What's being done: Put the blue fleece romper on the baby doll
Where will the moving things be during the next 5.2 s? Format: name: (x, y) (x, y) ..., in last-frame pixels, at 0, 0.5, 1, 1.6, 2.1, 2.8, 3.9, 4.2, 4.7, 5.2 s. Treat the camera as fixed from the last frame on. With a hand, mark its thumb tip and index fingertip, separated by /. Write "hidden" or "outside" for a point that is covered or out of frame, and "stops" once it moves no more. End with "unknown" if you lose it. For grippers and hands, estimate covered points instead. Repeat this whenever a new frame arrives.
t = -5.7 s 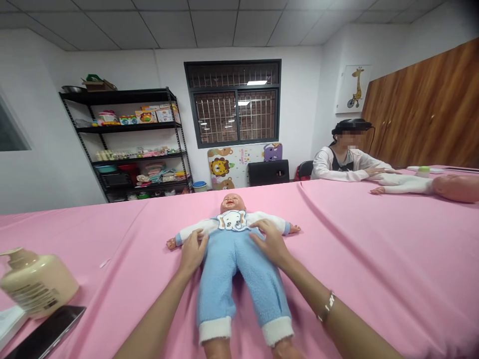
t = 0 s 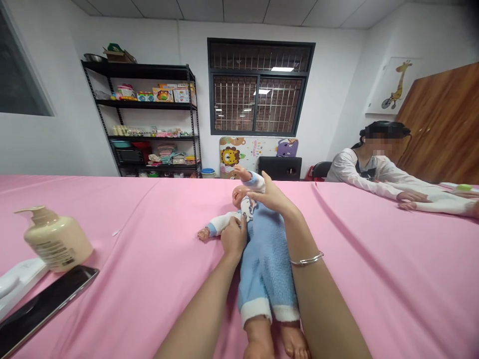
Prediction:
baby doll in blue fleece romper: (262, 242) (253, 234) (239, 230) (241, 230) (239, 231) (241, 230) (234, 234) (237, 232) stops
left hand: (244, 217)/(242, 226) (238, 209)/(231, 206) unknown
right hand: (248, 194)/(259, 172) (255, 208)/(266, 196) (267, 204)/(270, 205) (278, 216)/(291, 212) (261, 216)/(264, 225) (223, 296)/(226, 296) (246, 229)/(248, 213) (251, 225)/(251, 214) (245, 228)/(249, 213) (262, 225)/(261, 224)

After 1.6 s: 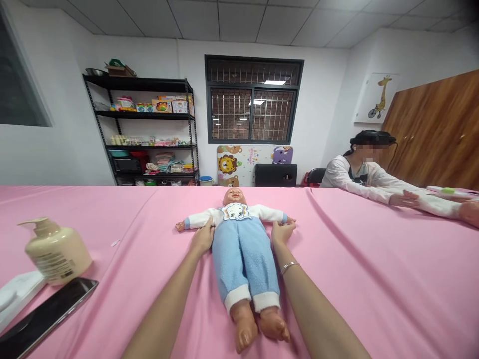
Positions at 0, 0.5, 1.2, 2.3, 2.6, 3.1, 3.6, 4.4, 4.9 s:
left hand: (214, 228)/(213, 219) (212, 224)/(212, 219) (206, 223)/(206, 219) (219, 227)/(216, 233) (215, 226)/(212, 228) (234, 229)/(231, 218) (233, 230)/(230, 215) (217, 228)/(218, 230) (216, 219)/(219, 217)
right hand: (277, 222)/(289, 218) (260, 223)/(263, 231) (225, 302)/(227, 303) (245, 236)/(247, 220) (250, 232)/(250, 221) (244, 235)/(248, 220) (261, 232)/(260, 231) (263, 237)/(263, 236) (259, 215)/(256, 210)

